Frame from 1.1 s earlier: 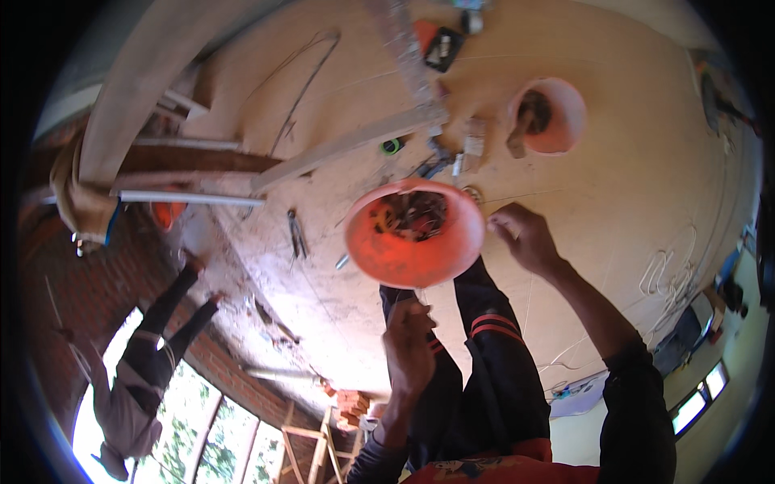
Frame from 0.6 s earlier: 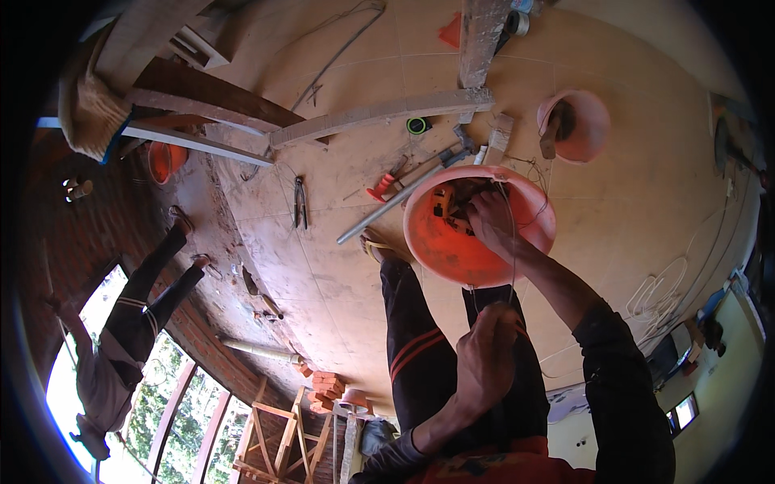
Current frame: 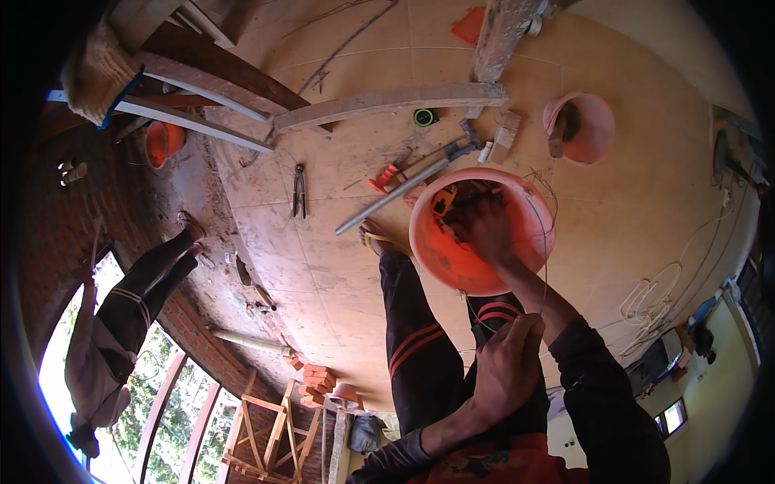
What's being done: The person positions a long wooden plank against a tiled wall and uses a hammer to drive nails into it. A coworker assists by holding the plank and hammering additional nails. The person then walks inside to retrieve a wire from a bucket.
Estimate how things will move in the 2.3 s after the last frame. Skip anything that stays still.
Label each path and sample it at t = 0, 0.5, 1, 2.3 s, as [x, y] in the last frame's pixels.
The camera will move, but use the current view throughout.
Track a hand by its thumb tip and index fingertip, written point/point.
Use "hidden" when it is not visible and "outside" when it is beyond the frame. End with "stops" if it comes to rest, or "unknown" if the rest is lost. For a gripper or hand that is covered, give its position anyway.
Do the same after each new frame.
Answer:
orange plastic bucket with wire handle: [481, 231] [460, 245] [444, 268] [423, 230]
left hand: [534, 327]/[536, 322] [520, 345]/[523, 340] [498, 362]/[499, 355] [404, 297]/[414, 301]
right hand: [457, 224]/[466, 212] [426, 236]/[436, 222] [416, 258]/[425, 242] [470, 266]/[472, 259]

